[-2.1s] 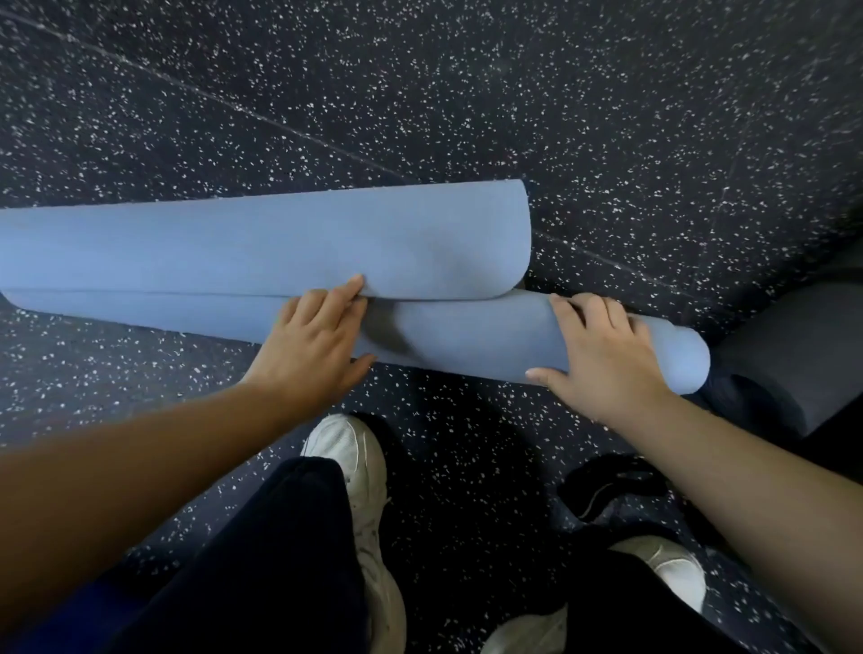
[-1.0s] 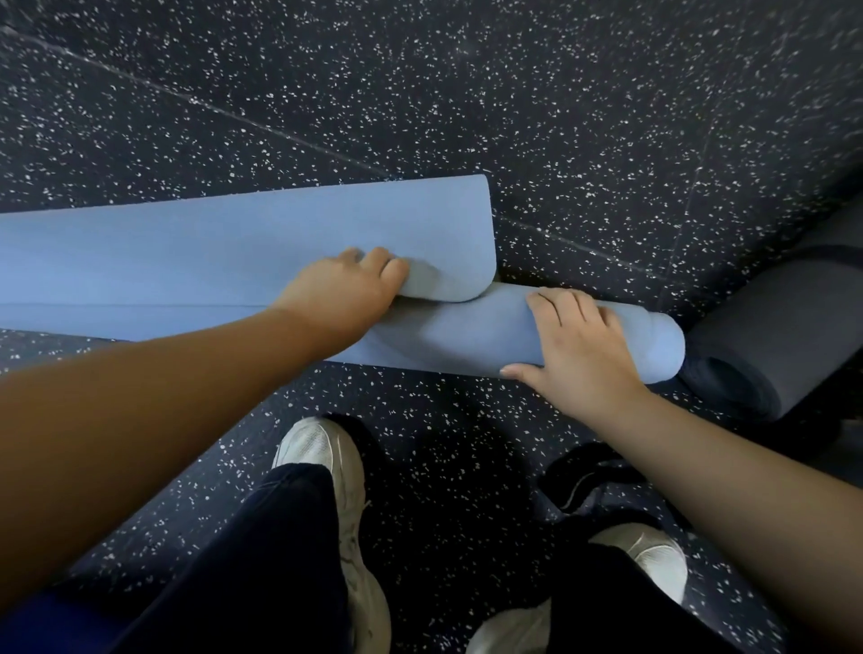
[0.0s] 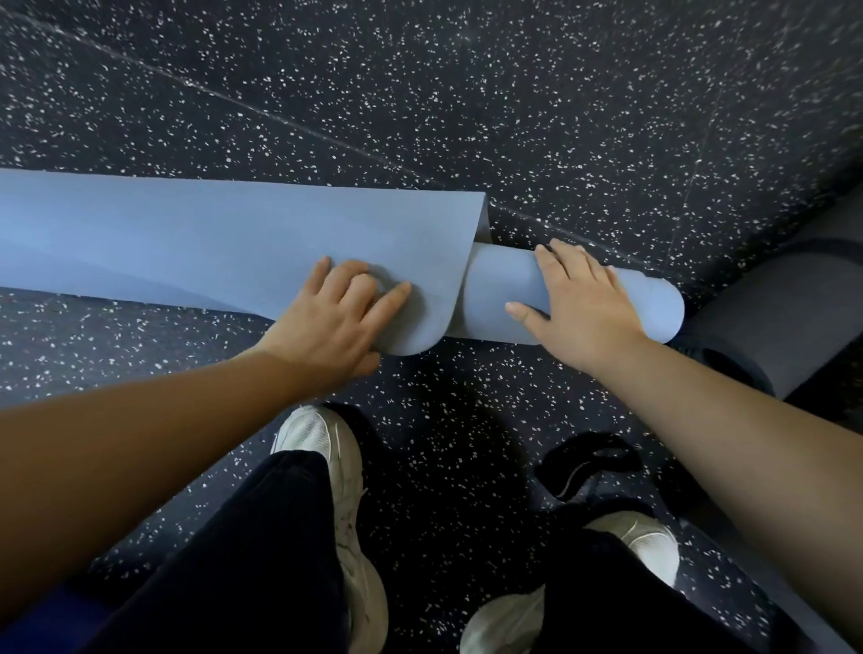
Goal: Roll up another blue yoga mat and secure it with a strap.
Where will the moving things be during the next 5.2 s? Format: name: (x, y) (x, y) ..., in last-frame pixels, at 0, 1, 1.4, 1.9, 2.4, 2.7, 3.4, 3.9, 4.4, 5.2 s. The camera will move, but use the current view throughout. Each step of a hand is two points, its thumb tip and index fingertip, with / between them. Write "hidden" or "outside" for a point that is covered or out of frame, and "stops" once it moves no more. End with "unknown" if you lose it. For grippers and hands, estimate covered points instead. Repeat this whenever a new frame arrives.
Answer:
light blue yoga mat: (317, 253) (318, 287) (317, 287) (346, 259) (380, 246) (387, 237) (536, 169) hidden hidden hidden
black elastic strap: (587, 463) (587, 463) (587, 463) (571, 474) (587, 474) (580, 419) outside hidden hidden hidden
left hand: (360, 360)/(391, 283) (409, 384)/(393, 346) (413, 322)/(420, 224) (422, 308)/(451, 208) (442, 302)/(460, 193) (462, 300)/(490, 178) (552, 255)/(627, 17) unknown
right hand: (507, 303)/(543, 236) (545, 250)/(564, 197) (542, 290)/(570, 234) (596, 488)/(569, 444) (605, 502)/(590, 466) (583, 412)/(575, 396) outside unknown

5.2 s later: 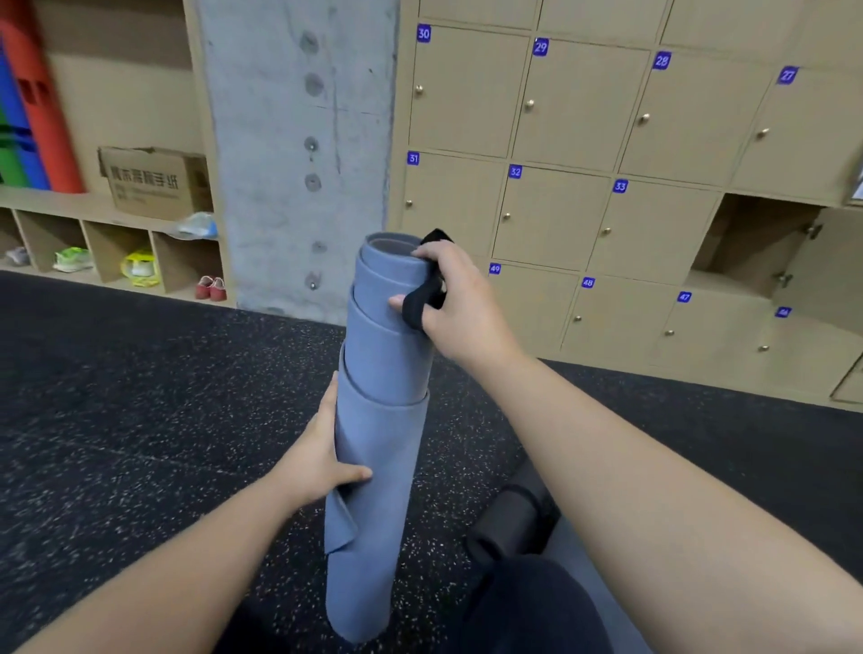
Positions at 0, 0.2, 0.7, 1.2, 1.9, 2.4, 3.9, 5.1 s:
light blue yoga mat: (379, 438) (362, 440) (355, 462) (350, 495) (385, 489) (392, 491) (404, 508) (397, 492)
black elastic strap: (425, 287) (402, 296) (394, 346) (393, 421) (412, 402) (432, 418) (436, 438) (432, 420)
left hand: (373, 478)/(337, 372) (339, 487)/(319, 383) (304, 507)/(321, 432) (294, 483)/(326, 439) (334, 433)/(346, 391) (360, 416)/(390, 365) (369, 431)/(408, 409) (399, 428)/(409, 428)
right hand: (393, 296)/(409, 259) (372, 301)/(390, 265) (370, 348)/(388, 316) (371, 432)/(391, 386) (392, 415)/(399, 375) (407, 427)/(421, 379) (429, 430)/(430, 417) (418, 438)/(427, 379)

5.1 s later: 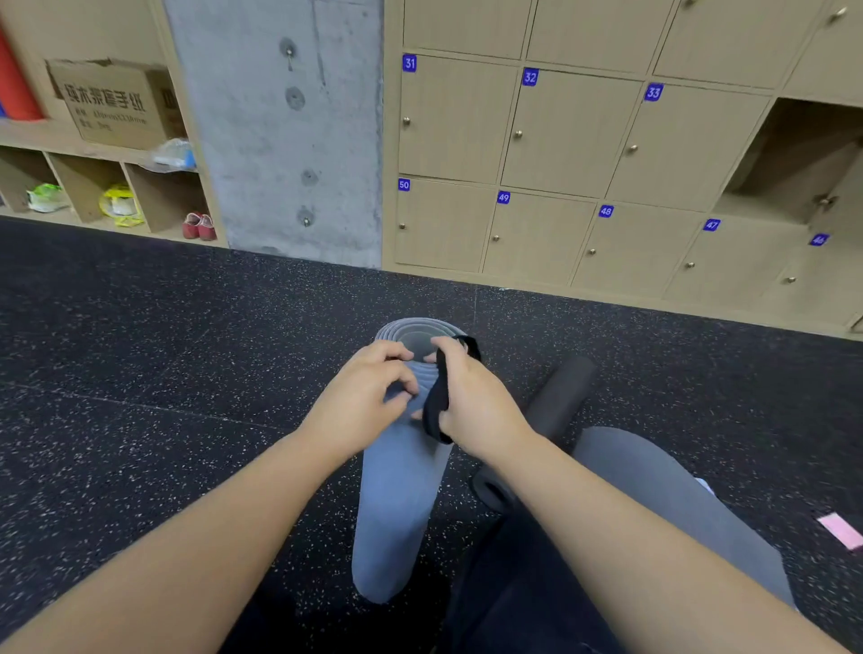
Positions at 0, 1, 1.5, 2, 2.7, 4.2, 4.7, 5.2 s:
light blue yoga mat: (401, 465) (399, 458) (404, 454) (405, 453) (408, 458) (422, 454) (418, 455) (411, 449)
black elastic strap: (438, 391) (417, 352) (420, 351) (410, 343) (425, 345) (452, 406) (450, 411) (426, 403)
left hand: (401, 394)/(412, 396) (369, 366)/(387, 357) (373, 371)/(406, 357) (370, 375)/(390, 352) (393, 336)/(403, 338) (442, 412)/(438, 377) (433, 418)/(427, 385) (412, 406)/(407, 375)
right hand: (423, 406)/(431, 339) (403, 387)/(437, 363) (419, 394)/(424, 368) (413, 390)/(420, 350) (428, 422)/(413, 386) (455, 360)/(462, 355) (468, 332)/(464, 333) (471, 371)/(493, 412)

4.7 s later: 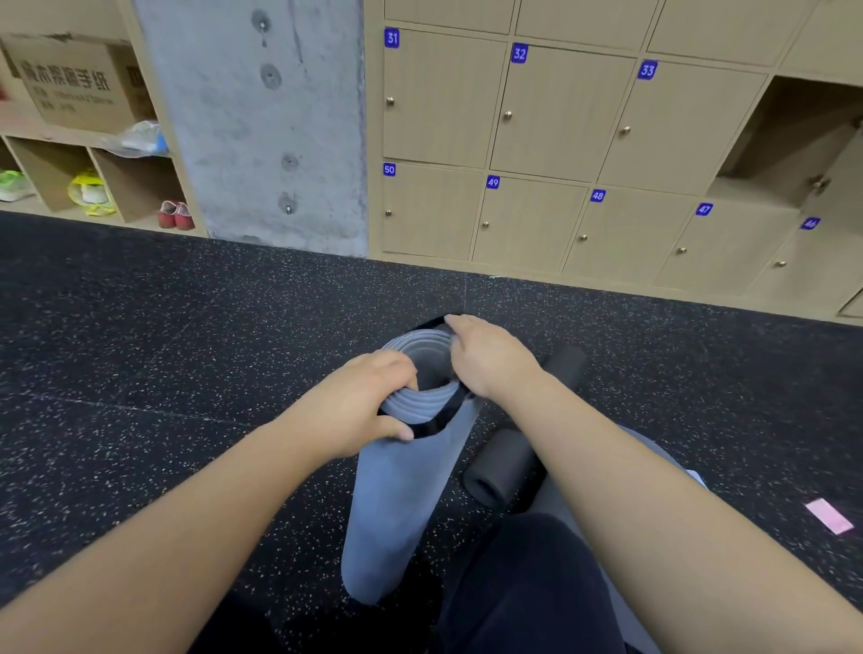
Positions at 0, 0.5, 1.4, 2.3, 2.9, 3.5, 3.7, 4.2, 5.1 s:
light blue yoga mat: (401, 469) (393, 465) (395, 466) (391, 463) (393, 449) (397, 442) (398, 439) (400, 439) (407, 463)
black elastic strap: (434, 421) (408, 414) (411, 415) (411, 422) (401, 412) (399, 432) (395, 444) (397, 455) (416, 495)
left hand: (415, 431)/(408, 395) (392, 418)/(386, 384) (385, 418)/(395, 386) (383, 434)/(367, 427) (369, 410)/(364, 413) (360, 420)/(361, 424) (361, 432)/(360, 436) (370, 450)/(363, 447) (421, 375)/(405, 360)
right hand: (453, 334)/(449, 334) (456, 378)/(481, 421) (430, 418)/(432, 416) (420, 416)/(442, 414) (434, 401)/(458, 410) (428, 428)/(448, 437) (425, 437)/(444, 446) (413, 444)/(448, 407) (449, 394)/(451, 386)

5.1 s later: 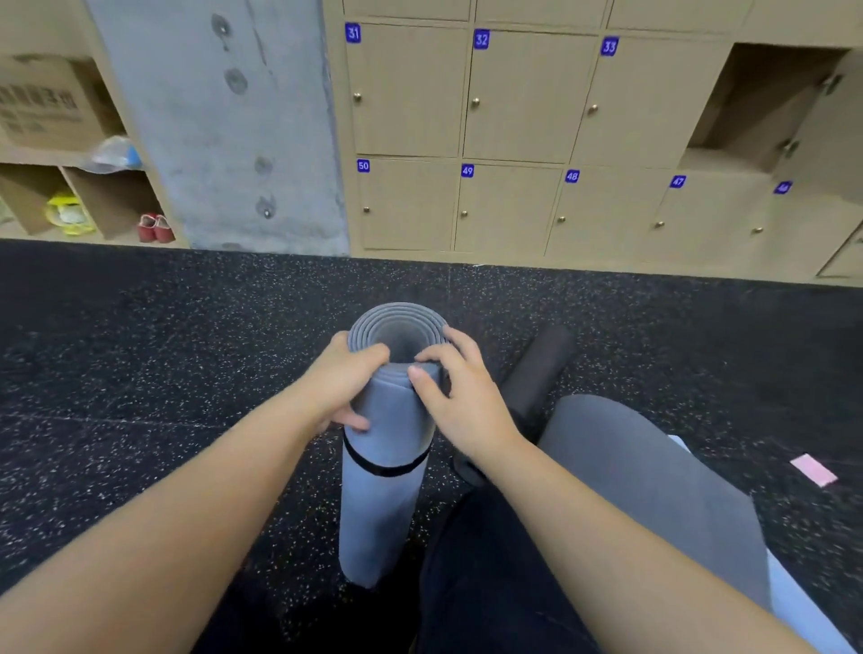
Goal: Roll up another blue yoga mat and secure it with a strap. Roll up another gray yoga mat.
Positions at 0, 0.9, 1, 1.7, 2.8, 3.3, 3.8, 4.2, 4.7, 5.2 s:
light blue yoga mat: (386, 445) (465, 361) (468, 367) (448, 386) stops
black elastic strap: (386, 469) (480, 337) (478, 349) (436, 411) stops
gray yoga mat: (661, 506) (661, 506) (661, 506) (630, 506) (626, 508) (623, 457) (495, 376) (401, 390) (282, 354) (259, 287)
left hand: (384, 354)/(371, 342) (431, 368)/(442, 338) (428, 378)/(442, 350) (437, 471)/(440, 448) (442, 475)/(448, 464) (477, 435)/(478, 391) (436, 354)/(440, 312) (313, 330)/(341, 289) (255, 313)/(274, 295) (254, 324)/(235, 265)
right hand: (410, 368)/(413, 362) (462, 394)/(481, 358) (462, 406)/(476, 378) (531, 511)/(527, 483) (532, 520)/(517, 493) (547, 426)/(531, 403) (508, 363)/(490, 329) (429, 332)/(414, 296) (366, 332)/(331, 288) (277, 383)/(280, 315)

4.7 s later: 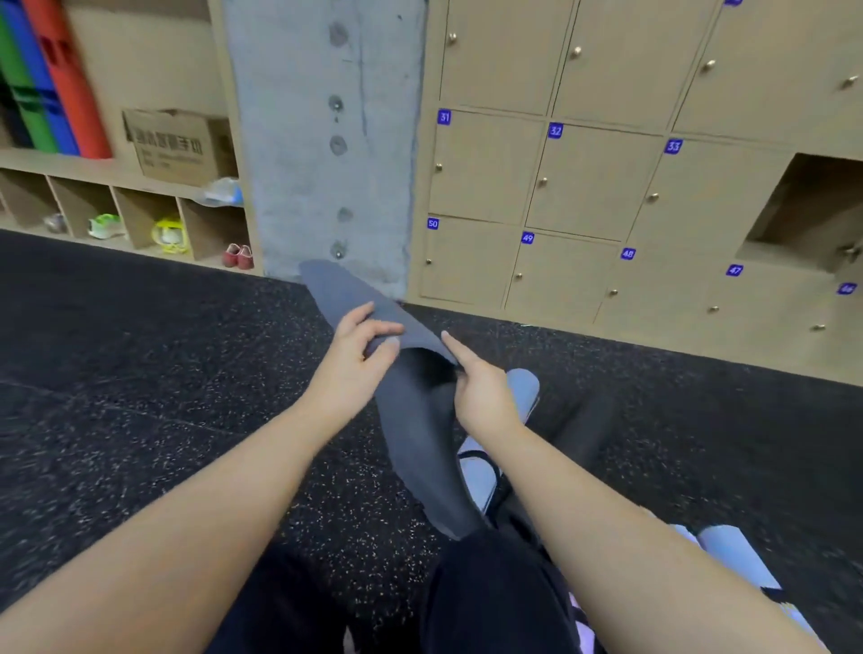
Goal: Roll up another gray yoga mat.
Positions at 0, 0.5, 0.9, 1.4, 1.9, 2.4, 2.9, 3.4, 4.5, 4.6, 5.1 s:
gray yoga mat: (405, 378) (382, 307) (390, 340) (364, 419) (358, 453) (345, 438) (356, 485) (353, 463) (352, 482) stops
left hand: (392, 340)/(406, 328) (367, 350)/(359, 300) (323, 400)/(364, 388) (276, 493)/(315, 476) (347, 556)/(349, 501) (306, 484)/(322, 461) (328, 617)/(351, 555) (305, 551)/(334, 513) (304, 635)/(322, 592) (304, 647)/(323, 607) (317, 605)/(335, 584)
right hand: (467, 370)/(442, 328) (374, 404)/(385, 346) (403, 399)/(410, 371) (419, 494)/(410, 451) (404, 508)/(397, 487) (392, 480)/(377, 459) (430, 579)/(409, 541) (398, 548)/(378, 514) (400, 595)/(381, 564) (405, 600)/(381, 573) (398, 588)/(385, 576)

